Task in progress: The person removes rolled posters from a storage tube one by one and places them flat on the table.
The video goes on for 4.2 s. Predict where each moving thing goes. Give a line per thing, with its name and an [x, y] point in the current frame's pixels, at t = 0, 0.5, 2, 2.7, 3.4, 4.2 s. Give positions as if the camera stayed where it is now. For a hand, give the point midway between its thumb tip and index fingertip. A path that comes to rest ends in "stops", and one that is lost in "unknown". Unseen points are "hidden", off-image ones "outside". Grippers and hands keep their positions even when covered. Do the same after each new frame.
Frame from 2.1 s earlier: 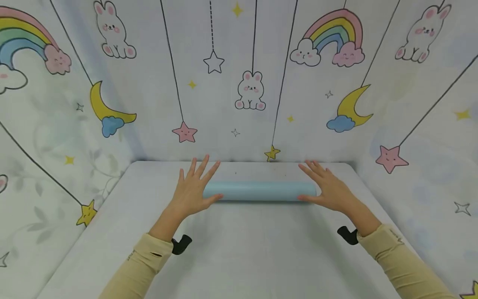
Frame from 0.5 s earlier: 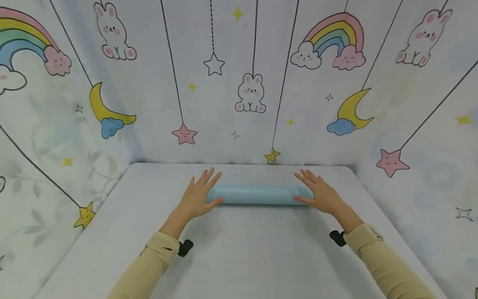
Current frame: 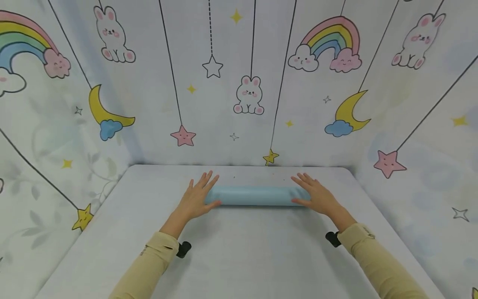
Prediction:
right hand: [294, 190] [291, 193] [290, 195] [292, 197] [292, 197] [297, 201]

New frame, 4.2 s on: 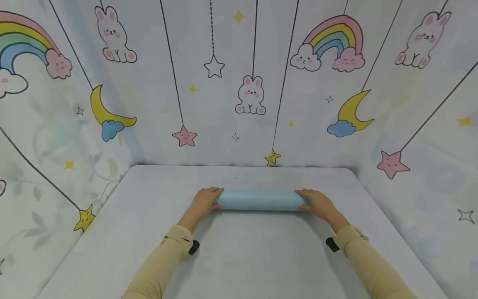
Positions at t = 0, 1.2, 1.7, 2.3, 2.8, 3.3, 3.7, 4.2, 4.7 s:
light blue storage tube: [261, 200] [268, 210] [271, 213] [274, 216] stops
left hand: [223, 200] [228, 209] [230, 212] [232, 215] stops
right hand: [299, 201] [307, 211] [310, 214] [313, 218] [312, 219] [303, 218] [284, 218] [272, 217] [268, 218]

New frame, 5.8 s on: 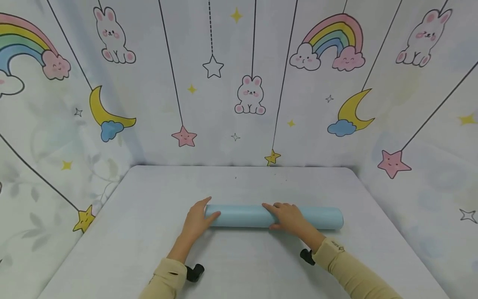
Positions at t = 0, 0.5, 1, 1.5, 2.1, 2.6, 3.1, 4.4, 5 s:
light blue storage tube: [273, 217] [274, 218] [273, 218] [274, 217] [281, 218] [286, 218] [290, 218] [301, 219] [306, 220]
rolled white-backed poster: hidden hidden hidden hidden [211, 216] [213, 215] [216, 215] [220, 215] [223, 216]
right hand: [268, 218] [268, 218] [268, 219] [269, 219] [277, 218] [281, 219] [289, 220] [302, 221] [307, 222]

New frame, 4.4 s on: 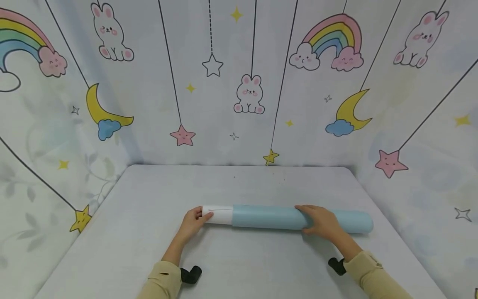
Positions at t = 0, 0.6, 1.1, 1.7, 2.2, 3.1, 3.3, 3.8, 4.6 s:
light blue storage tube: [300, 218] [305, 219] [308, 219] [308, 219] [309, 219] [309, 220] [310, 220] [318, 221] [330, 217]
rolled white-backed poster: [220, 215] [222, 215] [222, 215] [224, 215] [230, 216] [229, 216] [227, 215] [225, 216] [221, 216]
left hand: [213, 214] [211, 214] [205, 213] [209, 205] [234, 209] [236, 218] [235, 218] [231, 217] [224, 218]
right hand: [301, 220] [306, 221] [309, 221] [309, 221] [309, 221] [311, 222] [314, 222] [320, 221] [332, 220]

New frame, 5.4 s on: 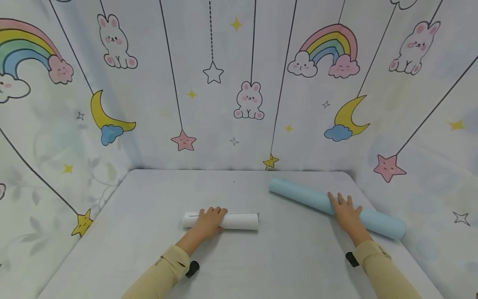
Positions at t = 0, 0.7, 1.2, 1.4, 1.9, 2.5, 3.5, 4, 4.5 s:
light blue storage tube: [332, 206] [339, 200] [341, 199] stops
rolled white-backed poster: [223, 221] [224, 222] [225, 223] [225, 223] [224, 223] [232, 228] [241, 237] [244, 237] [245, 236]
left hand: [226, 222] [228, 224] [228, 224] [229, 224] [228, 223] [234, 228] [244, 228] stops
right hand: [336, 204] [343, 197] [344, 196] [344, 195] [341, 199] [330, 197] [298, 202] [282, 206] [269, 214]

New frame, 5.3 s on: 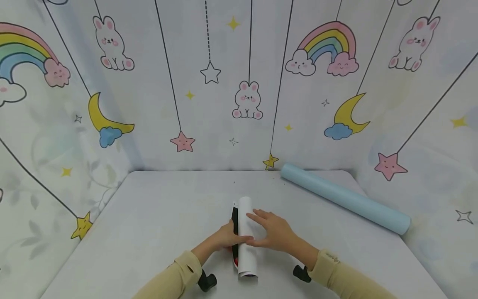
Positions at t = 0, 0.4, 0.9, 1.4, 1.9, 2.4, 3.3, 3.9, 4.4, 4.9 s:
left hand: [245, 232] [246, 233] [242, 232] [234, 237] [238, 238] [238, 240] [236, 241] [235, 242] [231, 242] [230, 242]
right hand: [248, 230] [241, 238] [236, 242] [237, 245] [237, 246] [235, 244] [238, 245] [243, 246] [249, 245] [256, 245]

